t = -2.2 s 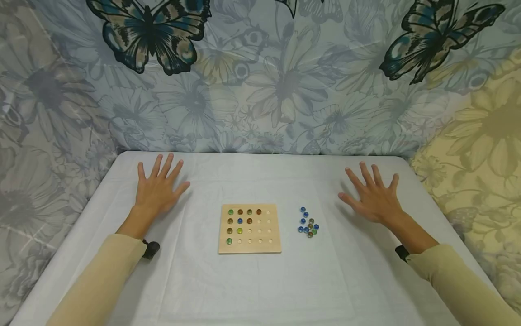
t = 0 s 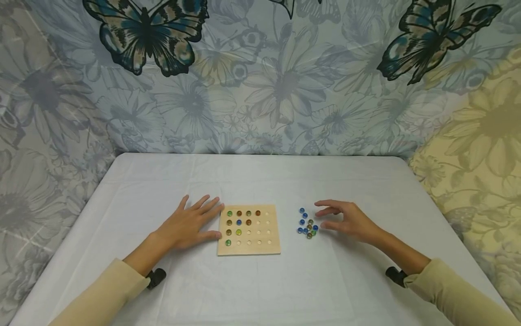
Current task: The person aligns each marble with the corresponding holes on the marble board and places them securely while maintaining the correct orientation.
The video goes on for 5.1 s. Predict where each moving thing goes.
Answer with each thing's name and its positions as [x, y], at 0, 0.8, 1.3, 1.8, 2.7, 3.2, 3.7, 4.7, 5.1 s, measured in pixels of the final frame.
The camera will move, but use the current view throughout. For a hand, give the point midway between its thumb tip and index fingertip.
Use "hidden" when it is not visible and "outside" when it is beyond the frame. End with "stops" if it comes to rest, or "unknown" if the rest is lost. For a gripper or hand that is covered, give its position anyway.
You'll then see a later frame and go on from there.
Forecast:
dark blue glass marble: [315, 227] [315, 227] [315, 227] [315, 227] [302, 215] [286, 214] [273, 212] [267, 213] [267, 213]
right hand: [325, 217] [323, 223] [321, 225] [321, 225] [308, 213] [292, 212] [279, 210] [286, 201] [304, 203]

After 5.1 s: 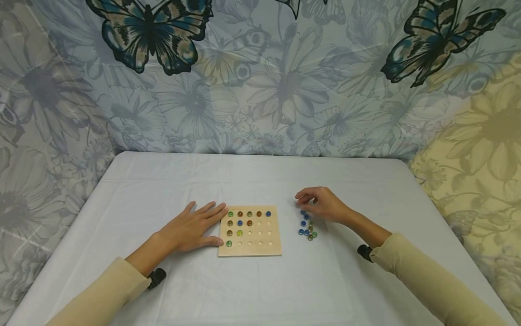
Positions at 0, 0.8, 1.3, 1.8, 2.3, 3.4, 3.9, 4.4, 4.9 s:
light blue glass marble: [303, 212] [303, 212] [302, 211] [297, 209] [285, 211] [269, 223] stops
right hand: [306, 205] [309, 209] [308, 208] [303, 207] [290, 208] [273, 221] [286, 211] [308, 212] [312, 215]

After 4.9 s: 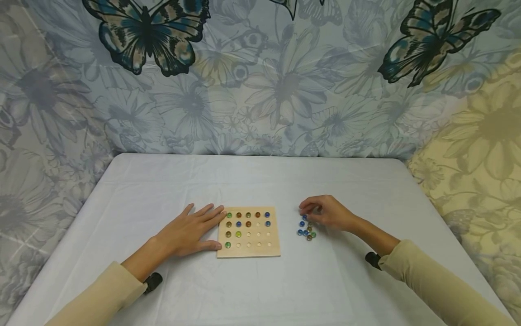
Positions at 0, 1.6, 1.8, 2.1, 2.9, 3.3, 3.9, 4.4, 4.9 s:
blue glass marble: [304, 217] [302, 216] [300, 215] [296, 214] [275, 215] [263, 220] [259, 223] stops
right hand: [310, 215] [308, 214] [305, 212] [301, 211] [279, 214] [268, 219] [263, 221] [271, 215] [302, 212]

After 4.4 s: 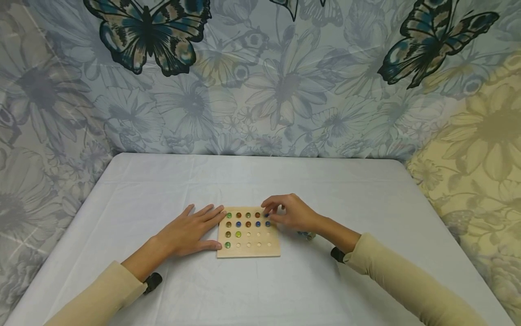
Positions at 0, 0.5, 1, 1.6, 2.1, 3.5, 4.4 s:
amber-green glass marble: hidden [309, 225] [309, 225] [310, 224] [309, 223] [274, 227] [269, 233]
right hand: [271, 215] [302, 212] [315, 218] [316, 223] [314, 221] [279, 223] [273, 231]

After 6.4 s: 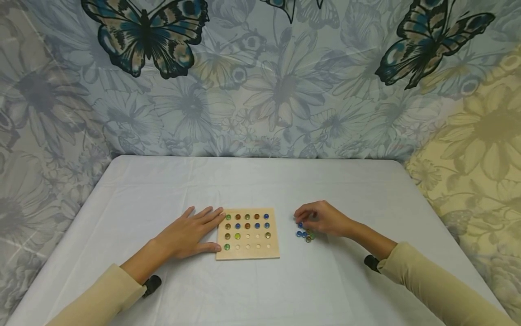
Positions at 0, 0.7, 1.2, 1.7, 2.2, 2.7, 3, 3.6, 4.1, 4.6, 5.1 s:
dark blue glass marble: [300, 225] [294, 223] [285, 222] [270, 225] [259, 230] [257, 235] stops
right hand: [306, 224] [300, 222] [290, 220] [275, 223] [263, 231] [262, 234] [265, 228] [296, 220] [310, 225] [313, 228] [312, 229]

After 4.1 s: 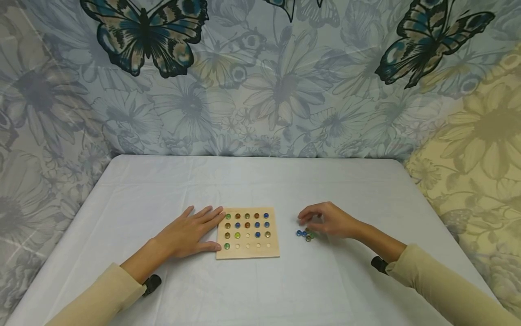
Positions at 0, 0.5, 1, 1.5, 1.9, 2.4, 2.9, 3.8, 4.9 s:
amber glass marble: [308, 230] [308, 230] [308, 229] [307, 229] [306, 228] [297, 227] [280, 235] [268, 244] [268, 245]
right hand: [310, 224] [313, 227] [312, 228] [311, 229] [310, 227] [303, 226] [286, 234] [272, 245] [305, 223]

